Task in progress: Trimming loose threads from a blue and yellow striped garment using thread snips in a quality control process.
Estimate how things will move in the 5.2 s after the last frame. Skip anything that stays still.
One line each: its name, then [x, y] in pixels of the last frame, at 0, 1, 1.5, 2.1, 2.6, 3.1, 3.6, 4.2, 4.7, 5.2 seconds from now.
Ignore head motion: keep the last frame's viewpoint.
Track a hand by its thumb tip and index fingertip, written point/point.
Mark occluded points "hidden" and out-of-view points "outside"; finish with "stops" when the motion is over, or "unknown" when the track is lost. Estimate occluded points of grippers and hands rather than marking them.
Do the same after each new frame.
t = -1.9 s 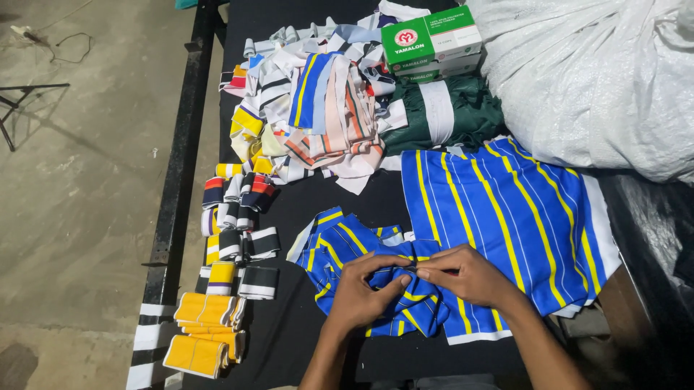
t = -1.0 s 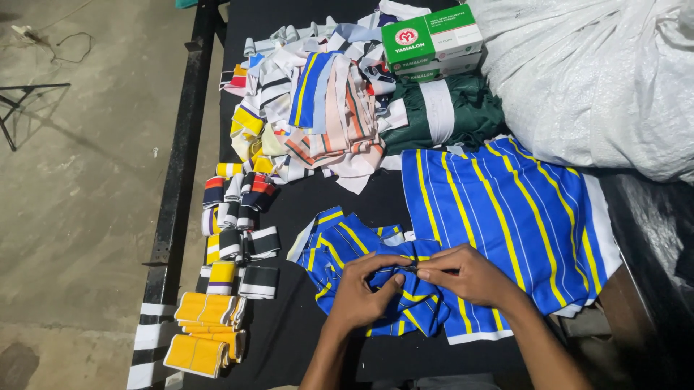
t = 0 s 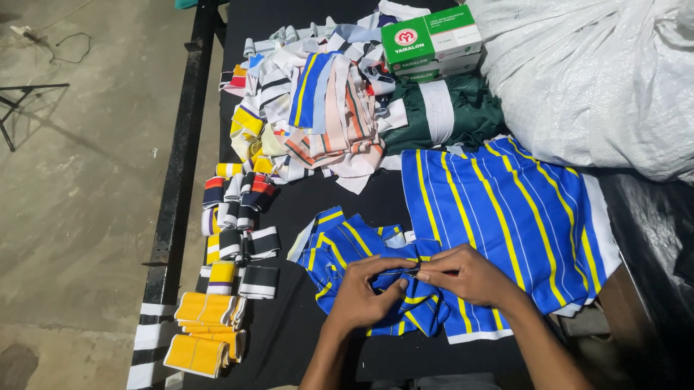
left hand: [406, 281]/[415, 266] [406, 283]/[417, 262] [404, 284]/[415, 257] [407, 288]/[422, 256] [407, 287]/[420, 253] [409, 290]/[421, 253] [408, 289]/[424, 252] [407, 288]/[423, 250] [413, 289]/[421, 253] [406, 281]/[409, 233]
right hand: [419, 278]/[410, 278] [419, 277]/[411, 278] [421, 278]/[411, 271] [419, 281]/[410, 279] [422, 279]/[411, 273] [421, 280]/[410, 277] [423, 279]/[411, 278] [426, 275]/[413, 276] [433, 276]/[417, 276] [416, 277]/[406, 260]

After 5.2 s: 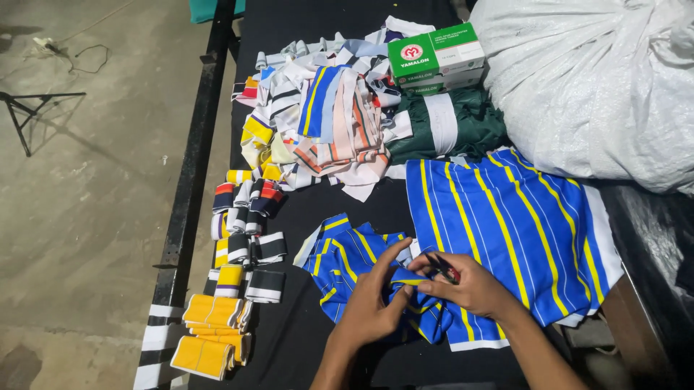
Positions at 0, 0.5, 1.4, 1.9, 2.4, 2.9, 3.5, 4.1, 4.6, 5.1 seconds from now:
red and green thread snips: [444, 269] [456, 279] [447, 252] [449, 253] [453, 255] [452, 257] [451, 256] [453, 255] [451, 253] [441, 273]
left hand: [410, 286]/[413, 240] [400, 285]/[394, 276] [374, 259]/[376, 241] [373, 267]/[398, 267] [395, 276]/[399, 271] [398, 272]/[405, 271] [399, 276]/[405, 271] [403, 277]/[406, 271] [402, 276]/[406, 265] [400, 279]/[402, 251]
right hand: [420, 284]/[411, 267] [435, 291]/[430, 284] [422, 264]/[417, 250] [430, 261]/[422, 259] [427, 264]/[424, 259] [429, 265]/[421, 260] [430, 262]/[421, 259] [430, 258]/[424, 257] [431, 257]/[422, 252] [427, 276]/[410, 268]

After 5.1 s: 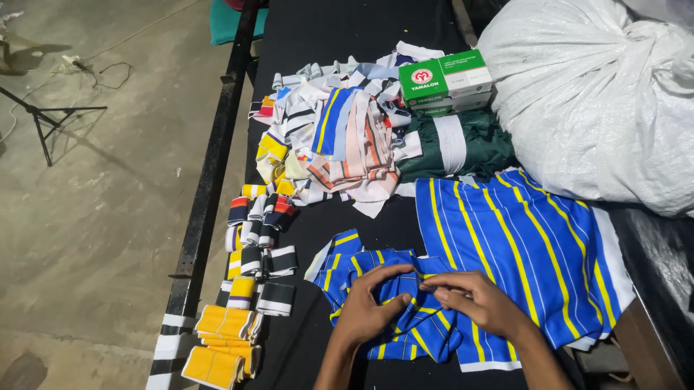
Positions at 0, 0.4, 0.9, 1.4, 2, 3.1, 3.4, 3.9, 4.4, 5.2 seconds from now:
left hand: [411, 295]/[413, 268] [409, 288]/[410, 269] [412, 290]/[413, 271] [413, 292]/[414, 272] [412, 290]/[417, 281] stops

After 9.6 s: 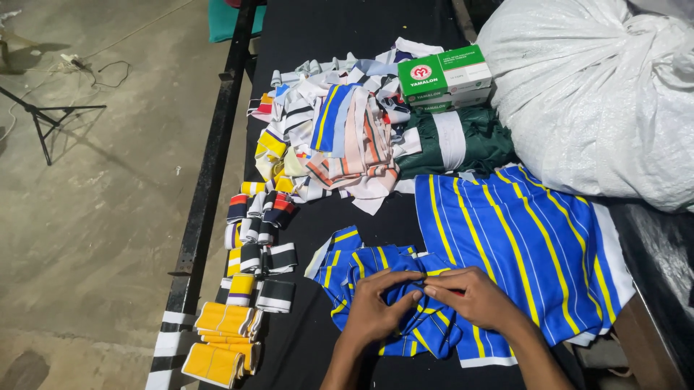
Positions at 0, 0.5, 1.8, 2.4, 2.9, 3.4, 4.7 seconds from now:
red and green thread snips: [449, 289] [450, 289] [468, 270] [469, 284] [469, 284] [463, 275] [439, 281]
left hand: [421, 293]/[422, 274] [421, 292]/[421, 273] [411, 282]/[415, 267] [413, 281]/[418, 269] [414, 283]/[419, 270] [409, 279]/[416, 269] [405, 277]/[407, 262]
right hand: [428, 293]/[418, 284] [429, 294]/[419, 282] [461, 270]/[449, 249] [409, 380]/[383, 339] unknown

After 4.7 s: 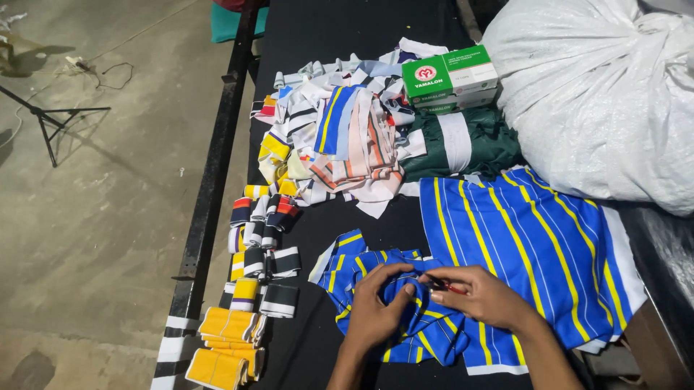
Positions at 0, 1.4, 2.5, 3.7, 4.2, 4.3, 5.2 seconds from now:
red and green thread snips: [447, 286] [466, 286] [470, 275] [460, 296] stops
left hand: [413, 283]/[414, 267] [407, 286]/[390, 292] [424, 298]/[422, 294] [421, 295]/[423, 281] stops
right hand: [432, 295]/[421, 272] [438, 293]/[435, 293] [439, 274]/[436, 274] [442, 308]/[433, 296] [444, 304]/[435, 295] [445, 303]/[435, 295] [442, 303]/[432, 290]

